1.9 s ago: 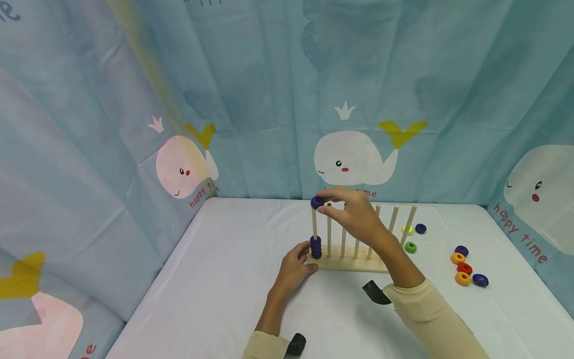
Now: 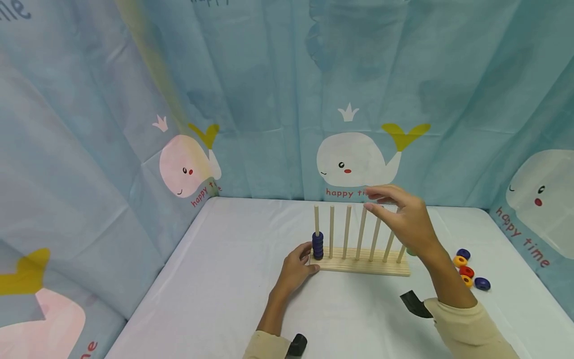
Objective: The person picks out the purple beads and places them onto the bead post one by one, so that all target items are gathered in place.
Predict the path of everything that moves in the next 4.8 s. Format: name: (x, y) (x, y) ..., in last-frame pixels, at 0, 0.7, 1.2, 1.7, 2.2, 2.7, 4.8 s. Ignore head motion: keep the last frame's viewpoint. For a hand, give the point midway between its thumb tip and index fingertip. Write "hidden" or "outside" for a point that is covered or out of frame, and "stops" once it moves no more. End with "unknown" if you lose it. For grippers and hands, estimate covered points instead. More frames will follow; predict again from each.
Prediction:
right hand: (363, 200) (405, 205) (429, 214) (451, 228) (469, 243) (479, 259) (476, 292)

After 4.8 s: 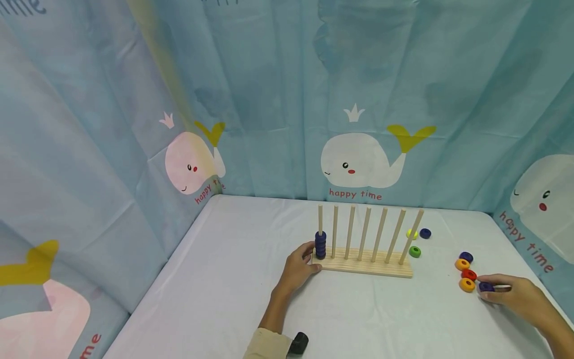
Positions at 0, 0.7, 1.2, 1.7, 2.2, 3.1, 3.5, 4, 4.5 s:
purple bead: (486, 287) (478, 269) (465, 248) (454, 228) (439, 215) (405, 203) (390, 201) (367, 202) (349, 202)
right hand: (478, 295) (476, 274) (461, 251) (450, 230) (435, 216) (404, 206) (387, 205) (363, 205) (345, 204)

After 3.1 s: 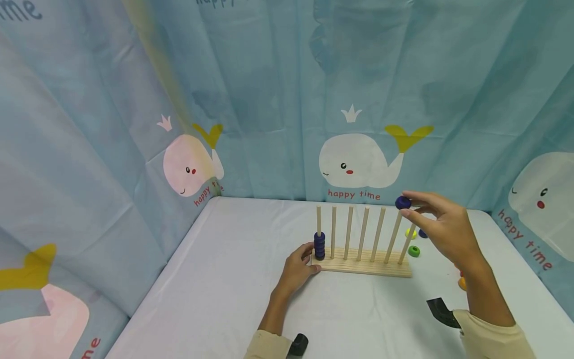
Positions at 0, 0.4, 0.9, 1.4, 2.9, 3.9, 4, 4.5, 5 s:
purple bead: (403, 202) (388, 201) (365, 202) (348, 202) (320, 202) (319, 231) stops
right hand: (402, 206) (385, 205) (361, 205) (343, 204) (316, 205) (346, 200) (352, 199) (383, 200) (410, 204)

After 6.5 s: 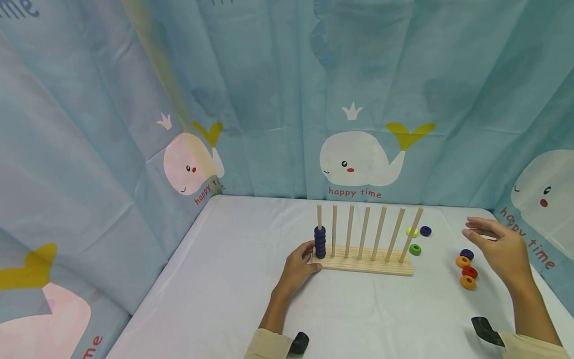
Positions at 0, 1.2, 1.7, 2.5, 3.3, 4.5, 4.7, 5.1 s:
purple bead: (466, 254) (466, 254) (466, 254) (469, 255) (466, 229) (441, 208) (436, 204) (420, 198)
right hand: (465, 227) (474, 249) (473, 254) (471, 255) (464, 231) (442, 213) (436, 207) (419, 203)

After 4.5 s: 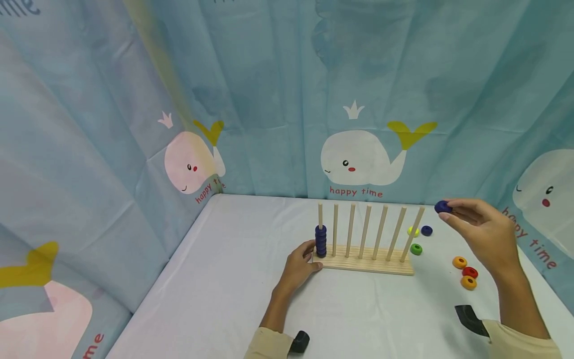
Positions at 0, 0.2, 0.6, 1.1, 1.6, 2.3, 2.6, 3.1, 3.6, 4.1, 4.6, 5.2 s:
purple bead: (443, 207) (437, 203) (421, 197) (390, 194) (368, 195) (341, 199) (334, 200) (326, 202) (322, 201) (320, 224) stops
right hand: (444, 212) (437, 207) (421, 202) (389, 198) (365, 198) (336, 200) (329, 201) (322, 204) (318, 203) (318, 203) (333, 197) (367, 191)

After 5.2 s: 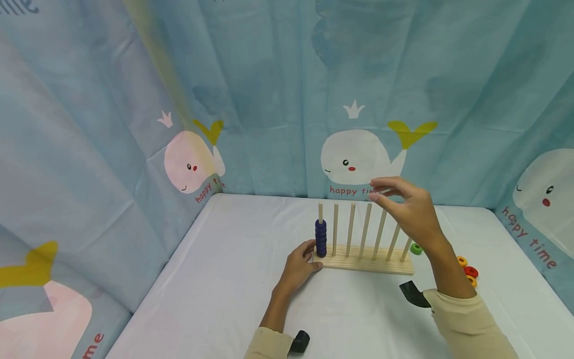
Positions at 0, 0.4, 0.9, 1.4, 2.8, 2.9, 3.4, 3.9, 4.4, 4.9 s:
purple bead: (427, 230) (427, 230) (427, 230) (427, 230) (427, 230) (427, 230) (428, 233) (428, 233) (433, 229) (436, 215)
right hand: (367, 191) (393, 189) (421, 193) (430, 204) (424, 223) (424, 224) (426, 230) (426, 233) (431, 228) (434, 213)

